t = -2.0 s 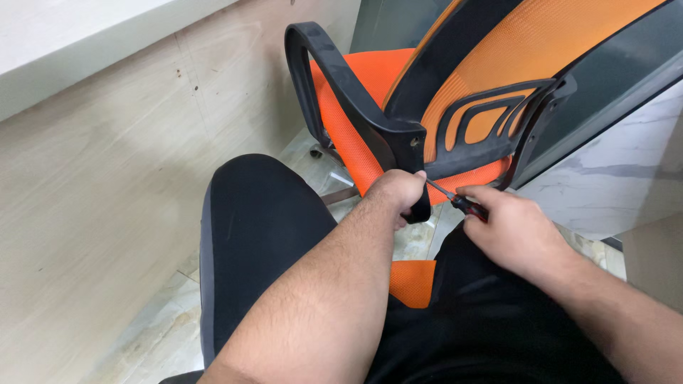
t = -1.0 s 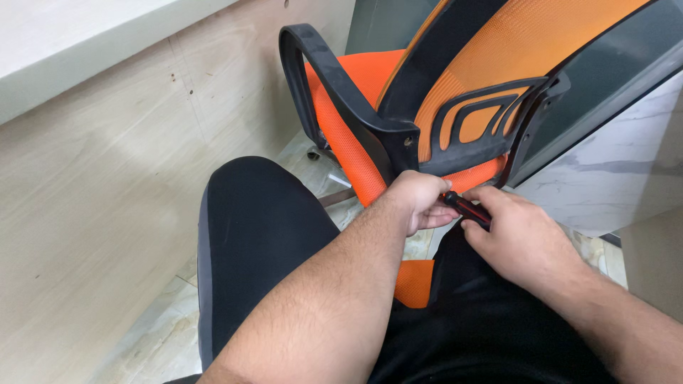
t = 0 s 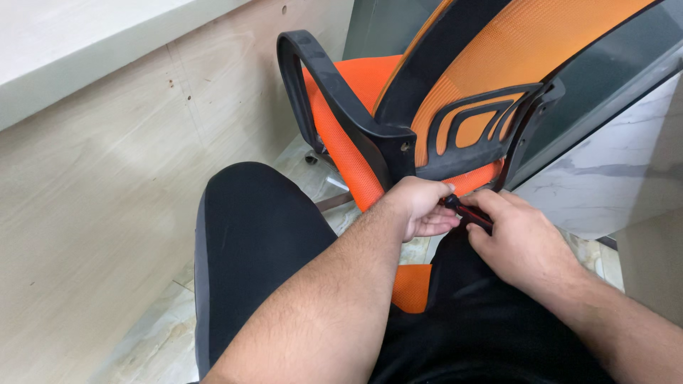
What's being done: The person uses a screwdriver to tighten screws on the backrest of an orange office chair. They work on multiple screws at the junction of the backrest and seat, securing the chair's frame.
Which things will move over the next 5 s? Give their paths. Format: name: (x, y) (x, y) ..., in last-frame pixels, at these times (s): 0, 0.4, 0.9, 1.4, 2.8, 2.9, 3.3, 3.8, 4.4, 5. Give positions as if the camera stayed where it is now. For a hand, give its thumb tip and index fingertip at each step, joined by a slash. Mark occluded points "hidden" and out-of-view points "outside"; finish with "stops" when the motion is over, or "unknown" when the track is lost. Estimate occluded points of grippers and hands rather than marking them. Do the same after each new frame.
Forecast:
left hand: (450, 188)/(450, 203) (442, 187)/(445, 203) (443, 192)/(451, 204) (444, 190)/(453, 204) (455, 188)/(459, 204) (451, 188)/(460, 207) (457, 182)/(455, 205) (455, 188)/(450, 213) (447, 189)/(451, 207) (454, 192)/(460, 213)
right hand: (473, 230)/(470, 203) (472, 214)/(467, 212) (469, 212)/(464, 210) (473, 207)/(465, 209) (474, 217)/(481, 205) (479, 209)/(476, 210) (477, 228)/(470, 205) (466, 220)/(468, 213) (473, 216)/(467, 215) (477, 217)/(471, 210)

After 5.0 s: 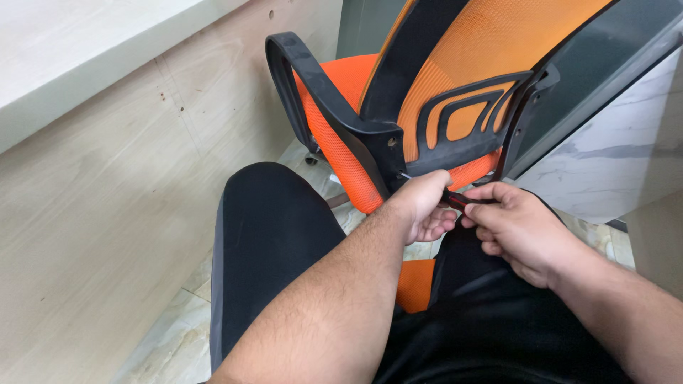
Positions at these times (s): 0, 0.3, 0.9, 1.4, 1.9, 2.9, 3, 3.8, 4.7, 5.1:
red and black screwdriver: (452, 198) (453, 199) (452, 199) (454, 200) (455, 203) (446, 201) (445, 201) (441, 201) (437, 199) (429, 202)
left hand: (447, 184)/(454, 206) (452, 186)/(453, 204) (445, 179)/(445, 198) (453, 179)/(448, 206) (450, 182)/(447, 209) (437, 182)/(438, 206) (441, 179)/(441, 206) (435, 183)/(437, 200) (433, 182)/(432, 193) (402, 178)/(398, 194)
right hand: (470, 208)/(465, 202) (468, 212)/(467, 198) (462, 217)/(466, 193) (472, 221)/(467, 196) (457, 216)/(459, 196) (458, 215)/(455, 200) (454, 215)/(454, 195) (460, 196)/(442, 211) (439, 218)/(438, 185) (437, 215)/(439, 209)

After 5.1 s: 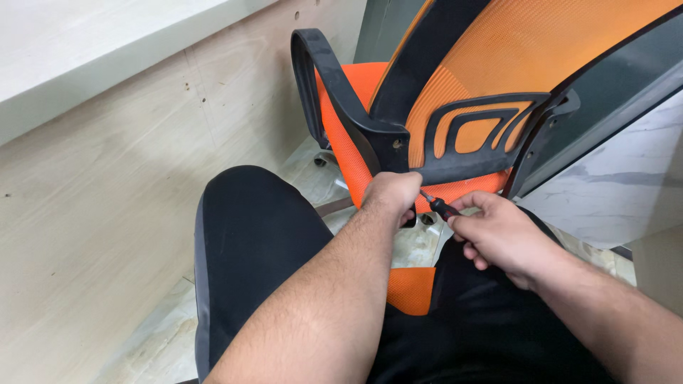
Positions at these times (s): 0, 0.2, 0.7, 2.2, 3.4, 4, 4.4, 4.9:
red and black screwdriver: (441, 208) (441, 206) (451, 204) (454, 207) (446, 202) (434, 198) (434, 199) (460, 190)
left hand: (415, 182)/(410, 197) (402, 173)/(360, 173) (412, 177)/(370, 178) (451, 185)/(453, 206) (439, 180)/(445, 201) (413, 168)/(398, 186) (375, 132)/(337, 147) (408, 153)/(382, 166)
right hand: (448, 221)/(450, 215) (447, 227)/(453, 201) (471, 227)/(465, 203) (466, 218)/(463, 210) (453, 206)/(453, 202) (446, 203)/(445, 203) (451, 222)/(447, 205) (482, 208)/(467, 193)

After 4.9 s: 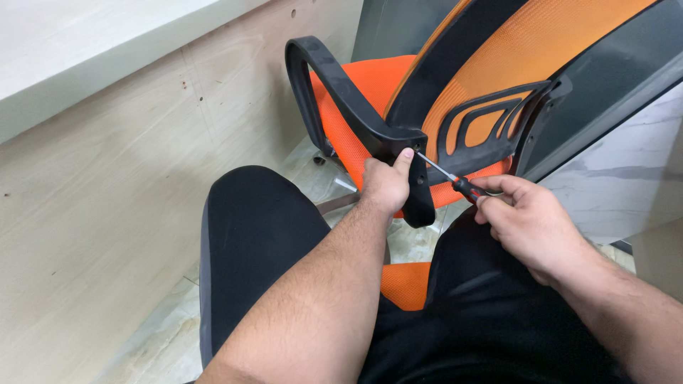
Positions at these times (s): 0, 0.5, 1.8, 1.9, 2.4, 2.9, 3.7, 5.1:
red and black screwdriver: (461, 186) (467, 185) (470, 200) (472, 199) (476, 199) (473, 194) (468, 197) (460, 192)
left hand: (409, 150)/(383, 163) (410, 150)/(381, 163) (418, 130)/(383, 160) (424, 134)/(387, 160) (466, 165)/(463, 196) (470, 173)/(472, 197) (425, 133)/(366, 154) (449, 163)/(450, 181)
right hand: (483, 204)/(468, 189) (488, 205)/(474, 191) (487, 197)/(475, 209) (489, 197)/(479, 206) (487, 209)/(471, 195) (485, 210)/(479, 196) (490, 198)/(477, 210) (485, 201)/(471, 211)

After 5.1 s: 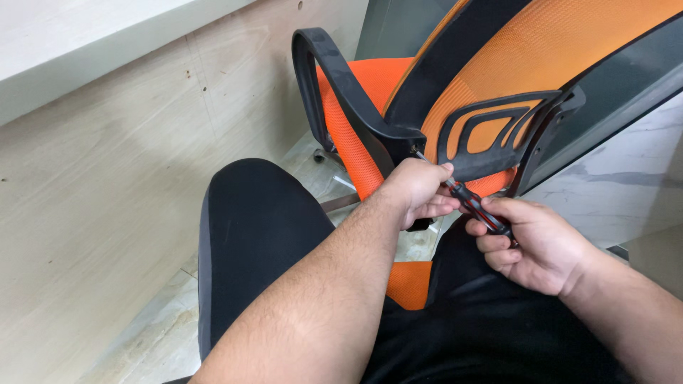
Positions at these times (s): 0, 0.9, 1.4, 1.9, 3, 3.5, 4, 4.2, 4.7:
red and black screwdriver: (462, 193) (464, 198) (475, 198) (468, 203) (464, 202) (461, 202) (466, 198) (470, 195) (477, 193)
left hand: (451, 163)/(452, 181) (423, 145)/(379, 171) (439, 157)/(421, 189) (445, 164)/(454, 184) (442, 163)/(442, 184) (444, 164)/(444, 187) (431, 144)/(371, 164) (425, 147)/(384, 169) (456, 157)/(451, 190)
right hand: (487, 203)/(473, 212) (484, 206)/(476, 209) (494, 195)/(482, 198) (492, 207)/(474, 213) (485, 208)/(473, 213) (470, 223)/(462, 209) (491, 203)/(478, 214) (501, 198)/(487, 208) (494, 207)/(482, 202)

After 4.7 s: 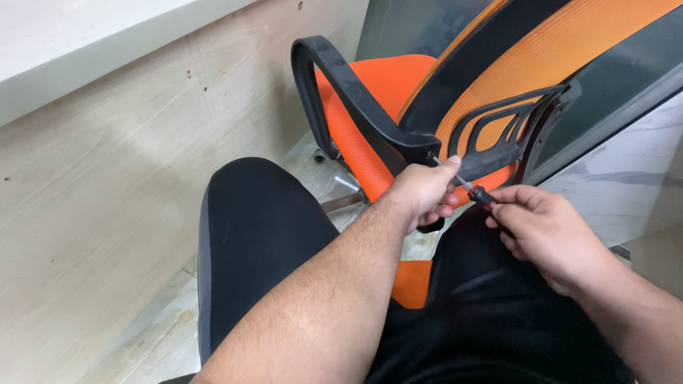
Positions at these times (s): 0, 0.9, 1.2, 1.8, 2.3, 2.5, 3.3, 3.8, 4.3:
red and black screwdriver: (478, 194) (469, 199) (472, 200) (469, 196) stops
left hand: (457, 158)/(452, 191) (451, 170)/(457, 183) (454, 171)/(459, 178) (450, 167)/(456, 176) (448, 165)/(451, 178) (452, 165)/(453, 179) (449, 165)/(447, 180) stops
right hand: (495, 208)/(483, 204) (477, 230)/(483, 206) (490, 204)/(483, 205) (485, 200)/(462, 206) (479, 213)/(465, 221) (477, 201)/(456, 214) (468, 233)/(479, 207) (482, 207)/(474, 218) (482, 202)/(463, 217)

